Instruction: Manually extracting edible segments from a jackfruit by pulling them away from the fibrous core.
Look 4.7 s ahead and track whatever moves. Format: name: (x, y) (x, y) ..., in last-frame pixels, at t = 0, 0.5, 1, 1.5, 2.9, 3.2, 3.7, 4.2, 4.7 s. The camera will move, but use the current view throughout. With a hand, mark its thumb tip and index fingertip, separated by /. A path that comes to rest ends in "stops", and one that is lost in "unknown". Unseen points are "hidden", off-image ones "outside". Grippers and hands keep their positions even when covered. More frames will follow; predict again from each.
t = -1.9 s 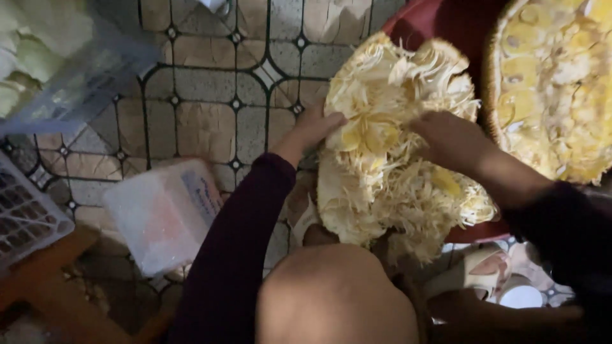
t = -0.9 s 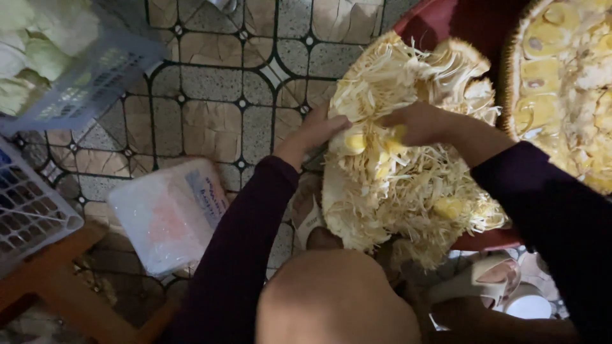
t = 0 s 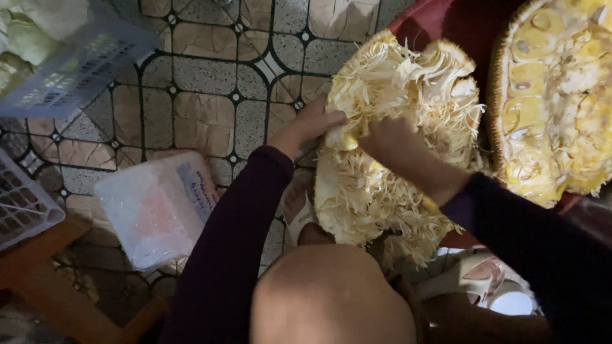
fibrous torn jackfruit section: (400, 148) (397, 147) (398, 146) (398, 147) (399, 144) (397, 146) (400, 154) (411, 170) (411, 170)
oval yellow jackfruit pod: (407, 163) (418, 177) stops
small yellow jackfruit pod: hidden hidden hidden hidden (367, 152) (358, 154) (442, 142) outside outside
left hand: (352, 123)/(338, 108) (349, 124)/(338, 106) (351, 122)/(339, 106) (349, 124)/(338, 106) (351, 122)/(337, 106) (352, 126)/(337, 109) (354, 123)/(343, 106) outside/(609, 189) outside
right hand: (376, 148)/(370, 145) (387, 132)/(393, 126) (387, 175)/(382, 153) (356, 161)/(361, 162) (361, 163)/(356, 149) (362, 168)/(358, 160) (422, 148)/(423, 137) (602, 194)/outside outside

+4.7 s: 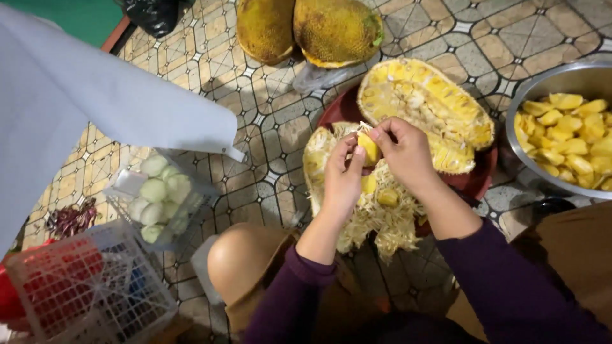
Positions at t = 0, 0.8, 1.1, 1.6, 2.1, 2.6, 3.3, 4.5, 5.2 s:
oval yellow jackfruit pod: (368, 183) (368, 183) (368, 183) (370, 191) (366, 169) (405, 152) (478, 137) hidden hidden
slender yellow jackfruit pod: hidden hidden hidden hidden hidden hidden (362, 195) (367, 167) (336, 169)
small yellow jackfruit pod: (367, 147) (347, 181) (416, 147) hidden hidden hidden hidden hidden hidden
left hand: (359, 147)/(362, 135) (334, 169)/(345, 169) (367, 155)/(373, 158) (378, 195)/(365, 185) (360, 156)/(364, 145) (351, 153)/(350, 142) (363, 201)/(356, 191) (351, 150)/(367, 157) (312, 161)/(327, 159)
right hand: (372, 131)/(375, 137) (371, 161)/(375, 159) (409, 156)/(417, 145) (500, 137)/(508, 134) (370, 166)/(371, 150) (399, 161)/(401, 143) (487, 136)/(491, 124) (381, 170)/(377, 166) (386, 161)/(383, 164)

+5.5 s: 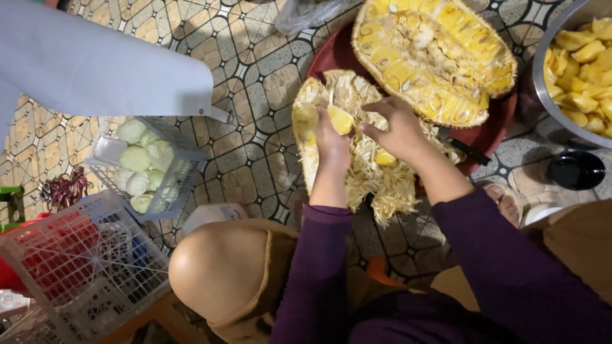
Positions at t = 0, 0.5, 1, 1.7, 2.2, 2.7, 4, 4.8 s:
slender yellow jackfruit pod: (339, 119) (350, 127) (357, 128) (357, 121) (360, 126) (351, 124) (356, 113) (347, 126)
left hand: (316, 109)/(330, 110) (327, 105)/(358, 108) (357, 113)/(356, 112) (344, 104)/(353, 97) (343, 102)/(362, 106) (324, 103)/(349, 105) (336, 102)/(345, 93) (338, 103)/(360, 92)
right hand: (360, 127)/(363, 108) (399, 106)/(398, 93) (395, 96)/(388, 97) (372, 119)/(364, 116) (373, 107)/(370, 105) (369, 110)/(368, 102) (379, 99)/(373, 100) (355, 121)/(353, 121)

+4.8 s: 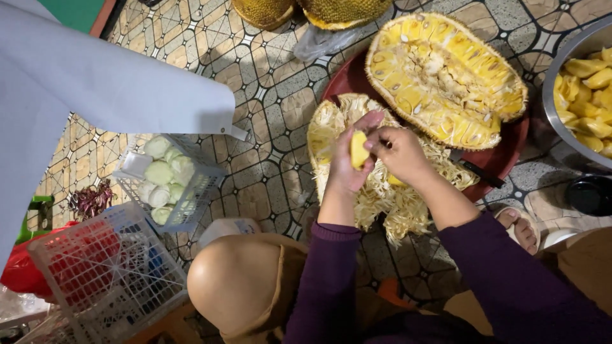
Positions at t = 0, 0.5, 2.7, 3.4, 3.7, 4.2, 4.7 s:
plump yellow jackfruit pod: (395, 179) (395, 179) hidden (367, 142) (376, 153) (381, 161) (376, 157)
left hand: (350, 127)/(371, 117) (342, 125)/(369, 127) (266, 126)/(273, 120) (362, 144)/(357, 132) (369, 152)/(362, 137) (401, 171)/(382, 140) (370, 148)/(368, 140)
right hand: (367, 144)/(365, 144) (375, 134)/(374, 138) unknown

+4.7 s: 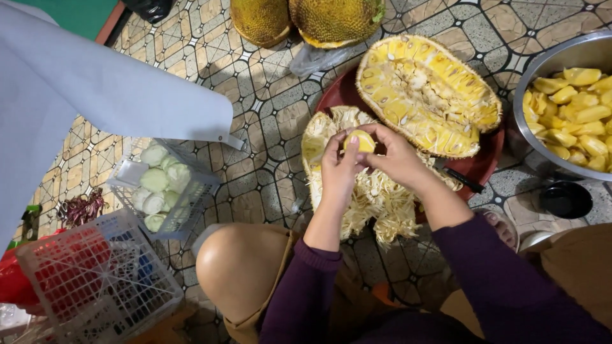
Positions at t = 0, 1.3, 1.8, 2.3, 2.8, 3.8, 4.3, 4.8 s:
plump yellow jackfruit pod: (360, 143) (362, 141) (363, 143) (349, 137) (351, 142) (414, 141) hidden hidden
left hand: (354, 135)/(353, 130) (356, 138)/(359, 134) (374, 156)/(364, 138) (344, 143)/(342, 134) (347, 136)/(352, 142) (377, 122)/(368, 113) (322, 152)/(309, 154) (330, 166)/(303, 152)
right hand: (363, 152)/(362, 129) (381, 129)/(374, 123) (372, 137)/(370, 136) (390, 143)/(387, 141) (383, 133)/(379, 134) (425, 126)/(420, 125) (495, 143)/(490, 146) (398, 163)/(395, 156)

